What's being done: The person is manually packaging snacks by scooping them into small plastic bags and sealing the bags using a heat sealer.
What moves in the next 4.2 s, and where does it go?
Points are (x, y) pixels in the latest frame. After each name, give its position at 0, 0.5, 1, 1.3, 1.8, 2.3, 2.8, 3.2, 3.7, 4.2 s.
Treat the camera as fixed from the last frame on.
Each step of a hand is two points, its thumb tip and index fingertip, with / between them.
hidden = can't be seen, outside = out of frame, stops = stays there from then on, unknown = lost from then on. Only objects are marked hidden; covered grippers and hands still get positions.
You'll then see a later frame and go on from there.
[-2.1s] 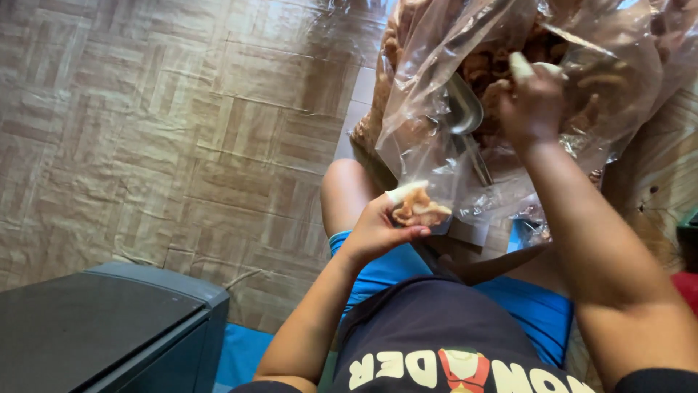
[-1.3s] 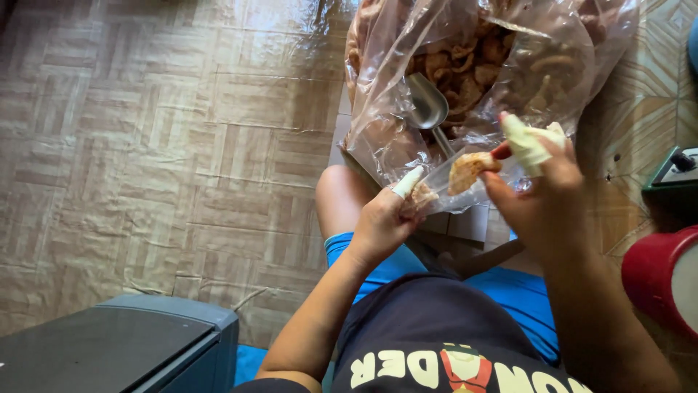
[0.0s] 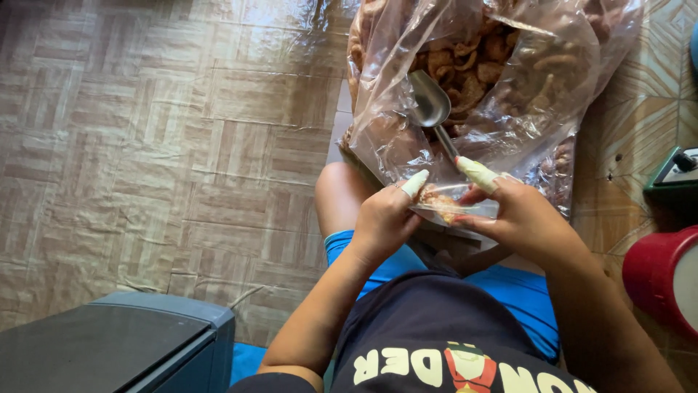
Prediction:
small clear plastic bag of snacks: (445, 204) (443, 200) (456, 192) (457, 189) (461, 207) (470, 230) (480, 235) (456, 213) (372, 190) (379, 190)
left hand: (419, 213)/(423, 174) (416, 212)/(421, 173) (416, 206)/(415, 174) (424, 205)/(417, 170) (439, 229)/(441, 184) (439, 253)/(457, 211) (448, 267)/(472, 222) (428, 256)/(443, 203) (387, 237)/(365, 177) (393, 242)/(376, 171)
right hand: (462, 226)/(459, 164) (453, 226)/(458, 158) (495, 216)/(497, 180) (495, 214)/(504, 147) (470, 226)/(476, 168) (516, 252)/(500, 196) (545, 247)/(553, 202) (525, 175)/(537, 123) (466, 96)/(462, 76) (450, 80)/(438, 61)

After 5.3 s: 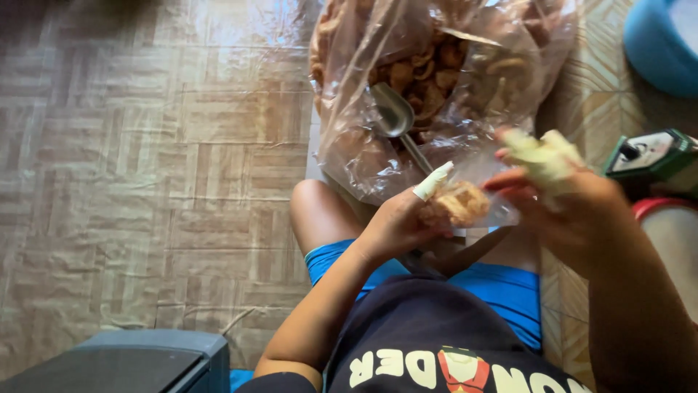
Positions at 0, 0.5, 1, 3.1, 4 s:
small clear plastic bag of snacks: (462, 203) outside outside (693, 212) (685, 239)
green heat sealer: (652, 162) (652, 162) (652, 162) (652, 162) outside
left hand: (446, 237)/(450, 168) (671, 304)/outside outside (695, 144)/outside outside
right hand: (513, 208)/(504, 159) outside outside outside outside

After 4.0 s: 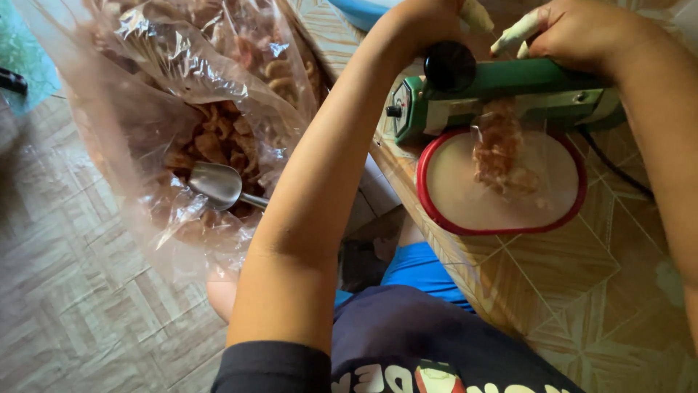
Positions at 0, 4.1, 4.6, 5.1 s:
small empty clear plastic bag: (491, 249) hidden outside hidden
green heat sealer: (513, 93) (402, 101) stops

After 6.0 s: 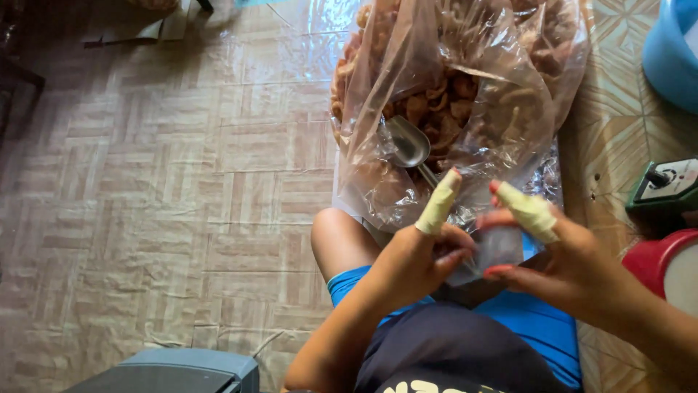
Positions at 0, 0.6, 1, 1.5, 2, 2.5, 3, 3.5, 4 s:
small empty clear plastic bag: hidden hidden (489, 255) (444, 273) (391, 264) (410, 270) (401, 265) (400, 264) (397, 259)
metal scoop: (410, 147) (410, 147) (410, 147) (410, 147) (435, 141) (495, 111) (487, 119) (475, 119) (461, 127)
left hand: (463, 260)/(456, 200) (482, 268)/(491, 235) (474, 282)/(494, 259) (434, 285)/(436, 267) (361, 274)/(378, 258) (385, 275)/(396, 247) (373, 267)/(390, 240) stops
right hand: (501, 282)/(495, 197) (519, 273)/(520, 206) (505, 263)/(507, 222) (456, 202)/(461, 188) (471, 170)/(473, 163) (528, 141)/(540, 136) (519, 148)/(532, 146) (515, 150)/(514, 147) (497, 159)/(492, 157)

